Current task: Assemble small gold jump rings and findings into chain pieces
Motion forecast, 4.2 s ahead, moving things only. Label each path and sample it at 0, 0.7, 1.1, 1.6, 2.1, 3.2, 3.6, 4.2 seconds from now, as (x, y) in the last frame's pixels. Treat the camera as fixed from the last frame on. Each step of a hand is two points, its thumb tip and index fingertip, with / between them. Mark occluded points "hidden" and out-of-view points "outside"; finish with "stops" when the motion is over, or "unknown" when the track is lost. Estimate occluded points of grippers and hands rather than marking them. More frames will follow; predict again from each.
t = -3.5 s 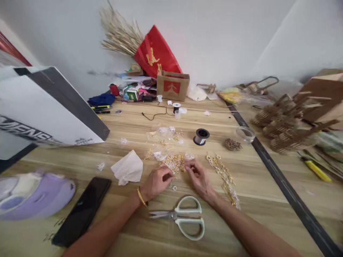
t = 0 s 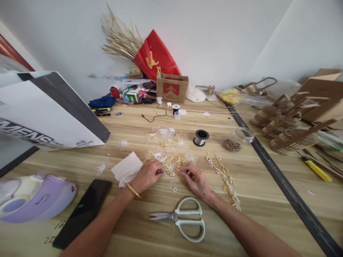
left hand: (162, 173)/(164, 176) (163, 171)/(166, 174) (163, 172)/(165, 175) (164, 173)/(167, 175) (166, 172)/(167, 175) (167, 168)/(166, 167) (165, 169)/(166, 170) (165, 169)/(167, 170)

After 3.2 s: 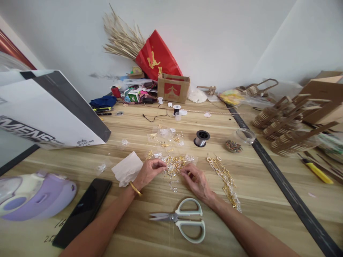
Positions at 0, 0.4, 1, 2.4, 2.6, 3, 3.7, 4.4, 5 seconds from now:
left hand: (167, 168)/(166, 167) (166, 169)/(167, 170) (166, 169)/(168, 170) (164, 169)/(167, 170) (164, 168)/(168, 170) (169, 169)/(174, 168) (171, 169)/(174, 169) (171, 167)/(171, 169) (172, 170)/(174, 172)

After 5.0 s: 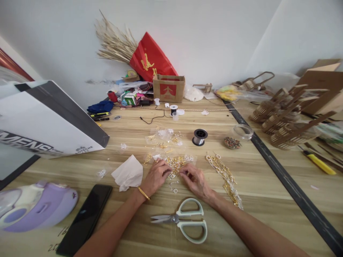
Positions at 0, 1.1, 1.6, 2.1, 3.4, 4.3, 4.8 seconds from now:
left hand: (171, 172)/(174, 173) (166, 170)/(168, 168) (166, 176)/(170, 175) (161, 163)/(165, 167) (163, 208)/(159, 176) (153, 163)/(160, 156) (152, 183)/(152, 187)

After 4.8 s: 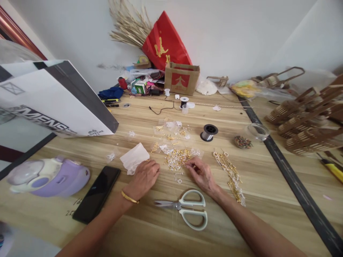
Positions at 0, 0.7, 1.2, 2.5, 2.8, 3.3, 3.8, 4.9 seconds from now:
left hand: (158, 170)/(158, 175) (169, 162)/(169, 166) (175, 170)/(174, 172) (174, 164)/(174, 166) (175, 168)/(176, 168) (179, 169)/(178, 170) stops
right hand: (188, 167)/(186, 168) (188, 167)/(186, 168) (187, 166)/(186, 168) (187, 167)/(185, 167) (187, 166)/(186, 168) (187, 170)/(186, 172) (185, 173)/(183, 175) (184, 175)/(183, 176)

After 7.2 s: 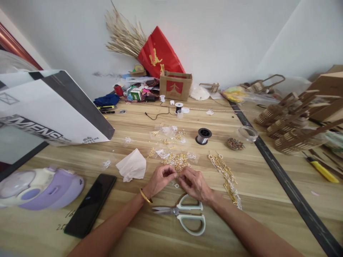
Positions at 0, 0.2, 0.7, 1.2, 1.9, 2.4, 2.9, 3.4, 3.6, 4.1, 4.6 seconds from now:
left hand: (178, 175)/(176, 177) (178, 175)/(176, 177) (178, 176)/(176, 178) (179, 176)/(178, 178) (178, 174)/(178, 177) (177, 173)/(177, 176) (177, 178)/(178, 180) (174, 175)/(176, 179) (173, 175)/(174, 177) (171, 176)/(176, 175) (171, 178)/(176, 178)
right hand: (181, 179)/(179, 181) (181, 179)/(179, 180) (180, 178)/(178, 178) (180, 179)/(180, 177) (182, 178)/(178, 177) (181, 177)/(178, 176) (185, 169)/(184, 171) stops

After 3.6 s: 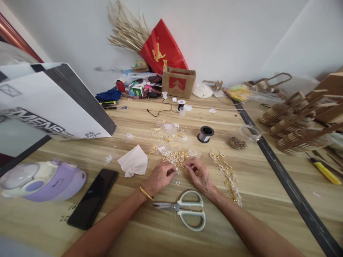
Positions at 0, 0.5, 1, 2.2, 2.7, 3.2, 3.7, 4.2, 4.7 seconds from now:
small beaded chain piece with white ring: (177, 182) (177, 182) (177, 182) (177, 181) (176, 181) (172, 176) (174, 174) (174, 175) (172, 177)
left hand: (174, 172)/(176, 174) (173, 172)/(177, 172) (172, 175)/(177, 175) (180, 174)/(180, 168) (178, 171)/(179, 168) (176, 171)/(178, 169) (171, 173)/(174, 172) (168, 177)/(169, 179) (160, 179)/(161, 182)
right hand: (187, 167)/(185, 168) (187, 167)/(185, 168) (187, 167)/(185, 169) (182, 174)/(180, 175) (185, 170)/(183, 172) (186, 167)/(185, 169) (184, 169)/(183, 171) stops

